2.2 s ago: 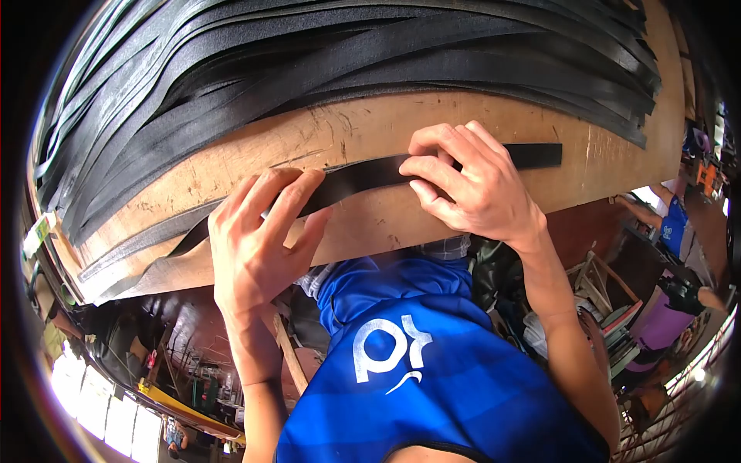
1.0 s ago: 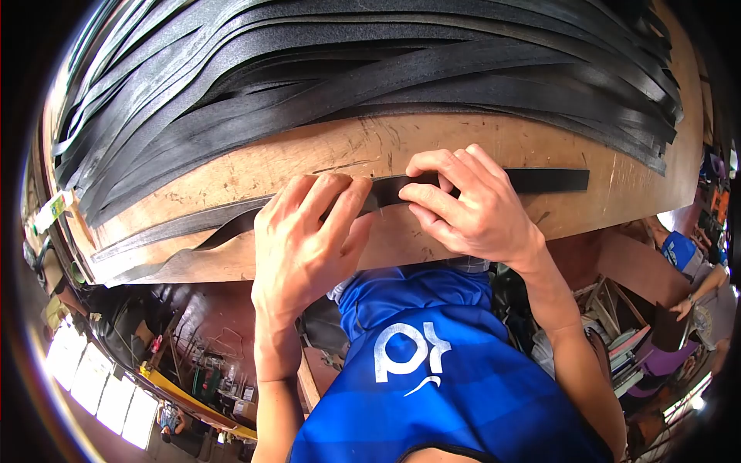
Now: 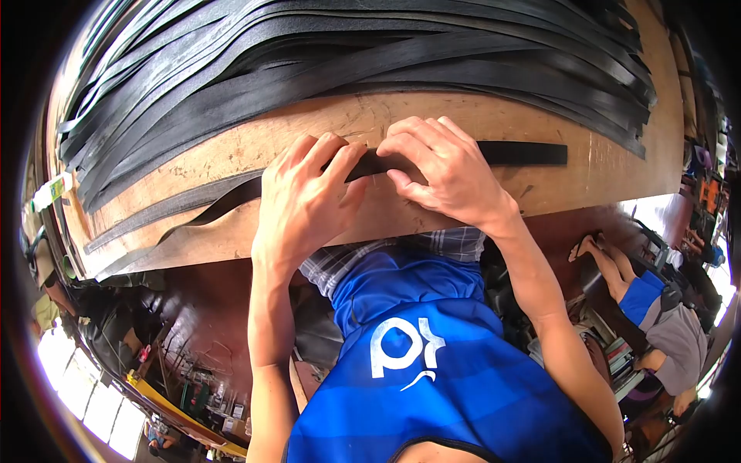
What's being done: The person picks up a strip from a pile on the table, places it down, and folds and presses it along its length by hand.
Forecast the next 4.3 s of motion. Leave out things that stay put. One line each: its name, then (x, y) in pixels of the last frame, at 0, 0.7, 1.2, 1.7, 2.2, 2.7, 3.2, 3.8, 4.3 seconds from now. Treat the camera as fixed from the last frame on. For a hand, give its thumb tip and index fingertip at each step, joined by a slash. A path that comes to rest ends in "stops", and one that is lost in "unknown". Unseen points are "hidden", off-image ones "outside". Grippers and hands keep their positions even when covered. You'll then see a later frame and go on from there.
left hand: (352, 183)/(358, 148) (327, 196)/(335, 153) (331, 195)/(336, 157) (330, 192)/(334, 155) (330, 190)/(337, 155) (332, 192)/(338, 156) (330, 194)/(339, 157) (330, 194)/(339, 154) (334, 189)/(337, 153)
right hand: (395, 173)/(385, 151) (432, 173)/(431, 159) (435, 172)/(435, 159) (435, 172)/(435, 156) (424, 172)/(422, 155) (417, 175)/(417, 161) (412, 175)/(408, 161) (399, 176)/(397, 164) (401, 172)/(396, 158)

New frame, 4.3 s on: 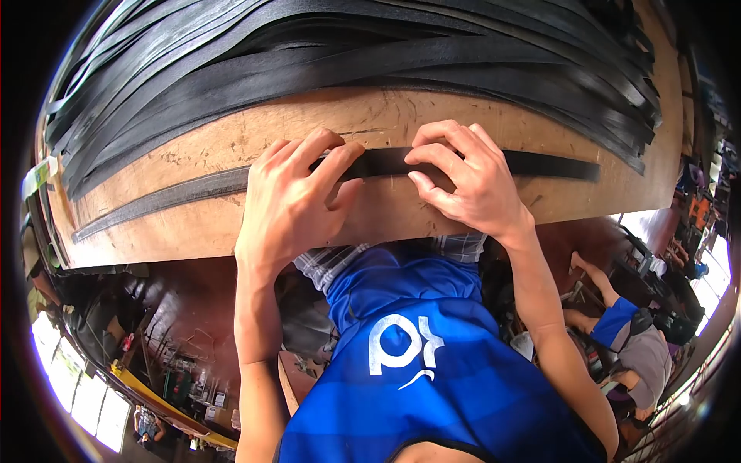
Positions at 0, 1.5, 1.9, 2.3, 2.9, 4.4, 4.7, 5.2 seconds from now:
long black leather strip: (380, 162) (364, 166) (365, 164) (362, 164) (352, 164) (351, 166) (351, 166) (346, 165)
left hand: (348, 187)/(356, 149) (327, 173)/(321, 161) (316, 177)/(327, 148) (316, 178)/(330, 150) (317, 169)/(328, 146) (321, 177)/(329, 158) (322, 176)/(328, 160) (322, 170)/(332, 147)
right hand: (420, 174)/(419, 160) (404, 176)/(402, 150) (406, 179)/(406, 162) (406, 177)/(403, 161) (398, 174)/(391, 156) (387, 177)/(381, 160) (390, 179)/(382, 160) (382, 177)/(371, 161)

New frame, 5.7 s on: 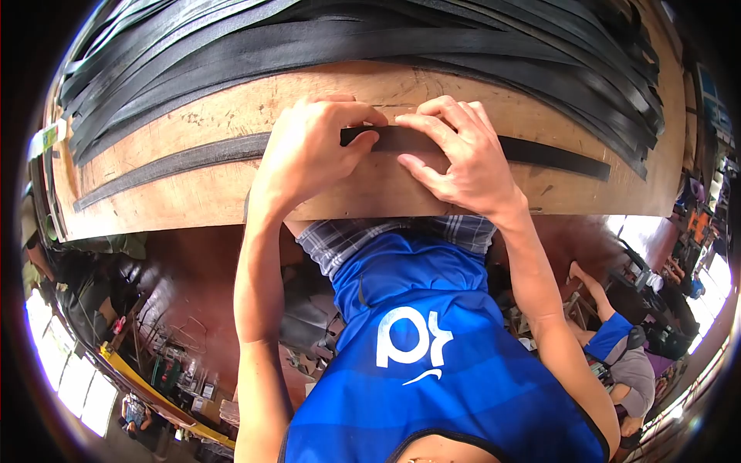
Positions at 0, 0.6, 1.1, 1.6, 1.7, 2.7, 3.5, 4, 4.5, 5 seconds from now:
long black leather strip: (388, 139) (392, 141) (400, 140) (457, 139) (455, 140) (401, 141) (375, 138) (405, 141) (446, 154) (475, 158)
left hand: (370, 138)/(378, 120) (369, 146)/(378, 126) (375, 139)/(378, 126) (364, 134)/(367, 118) (363, 134)/(363, 118) (389, 137)/(389, 120) (304, 218)/(281, 207) (286, 164)/(294, 156) (359, 166)/(368, 140) (384, 168)/(411, 139)
right hand: (408, 157)/(405, 125) (408, 159)/(412, 127) (409, 159)/(410, 124) (369, 187)/(402, 113) (401, 178)/(438, 111) (409, 165)/(416, 118) (417, 158)/(424, 127) (436, 162)/(443, 129) (503, 173)/(510, 147) (518, 177)/(526, 149)

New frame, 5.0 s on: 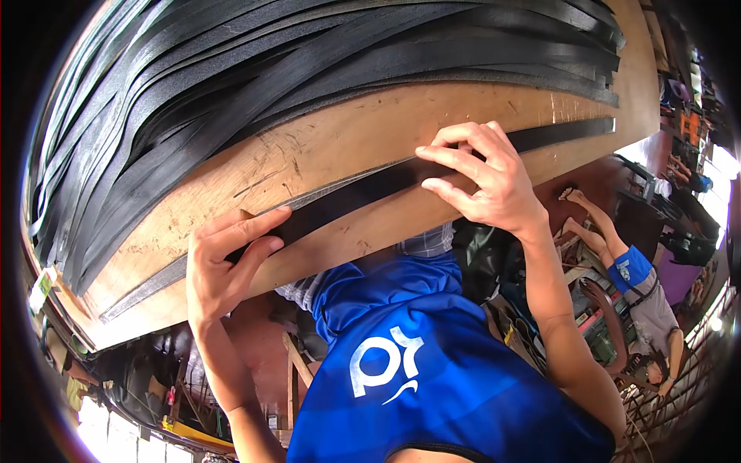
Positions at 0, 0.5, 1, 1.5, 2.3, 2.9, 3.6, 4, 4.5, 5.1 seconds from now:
long black leather strip: (361, 192) (354, 191) (348, 192) (348, 194) (342, 194) (331, 197) (329, 201) (327, 202) (320, 202) (308, 205)
left hand: (275, 244)/(284, 208) (274, 241)/(282, 204) (273, 236)/(280, 203) (274, 238)/(282, 202) (273, 232)/(278, 200) (272, 230)/(279, 199) (276, 236)/(284, 204) (276, 233)/(284, 203) (278, 232)/(284, 203) (276, 223)/(283, 195)
right hand: (431, 183)/(425, 152) (424, 182)/(417, 157) (414, 186)/(406, 173) (420, 186)/(408, 174) (416, 177)/(406, 175) (395, 193)/(390, 183) (391, 200)/(379, 188) (391, 198)/(378, 188) (374, 203)/(362, 193) (348, 206)/(335, 200)

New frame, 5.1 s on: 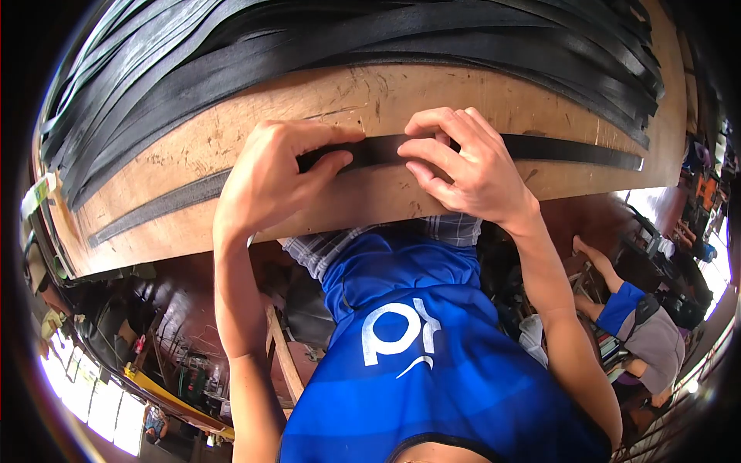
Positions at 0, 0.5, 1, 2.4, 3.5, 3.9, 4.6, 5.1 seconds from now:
long black leather strip: (380, 150) (378, 151) (377, 153) (442, 141) (462, 139) (427, 144) (370, 142) (420, 138)
left hand: (340, 160)/(354, 135) (342, 158)/(355, 135) (344, 164)/(357, 141) (344, 150)/(352, 129) (337, 147)/(345, 131) (368, 148)/(369, 126) (269, 243)/(250, 221) (312, 192)/(304, 144)
right hand: (416, 163)/(411, 151) (412, 165)/(406, 152) (411, 168)/(394, 146) (357, 202)/(361, 144) (627, 158)/(641, 150) (539, 151)/(558, 118) (404, 159)/(406, 126) (489, 147)/(492, 118)

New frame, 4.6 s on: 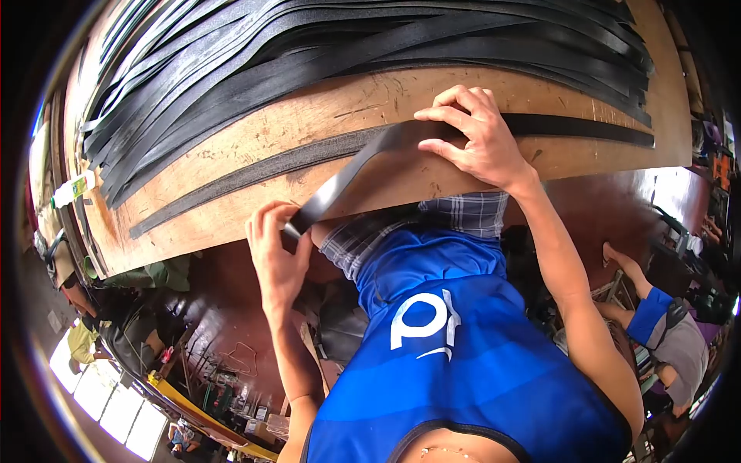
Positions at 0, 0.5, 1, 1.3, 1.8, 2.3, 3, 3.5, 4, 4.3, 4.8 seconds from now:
long black leather strip: (394, 135) (432, 126) (443, 129) (437, 129) (430, 135) (425, 133) (414, 134) (414, 131) (408, 132) (410, 132) (403, 135)
left hand: (307, 231)/(291, 208) (347, 169)/(340, 133) (335, 170)/(341, 132) (335, 172)/(343, 134) (337, 177)/(347, 136) (341, 173)/(349, 135) (341, 169)/(352, 131) (341, 164)/(350, 129) (339, 166)/(348, 128) (342, 165)/(350, 129) (344, 170)/(353, 131)
right hand: (422, 147)/(421, 118) (494, 133)/(493, 107) (495, 139)/(490, 111) (490, 140)/(486, 116) (486, 140)/(484, 125) (481, 143)/(477, 127) (474, 142)/(467, 129) (473, 140)/(465, 127) (469, 140)/(461, 127) (467, 142)/(460, 127) (455, 149)/(444, 132)

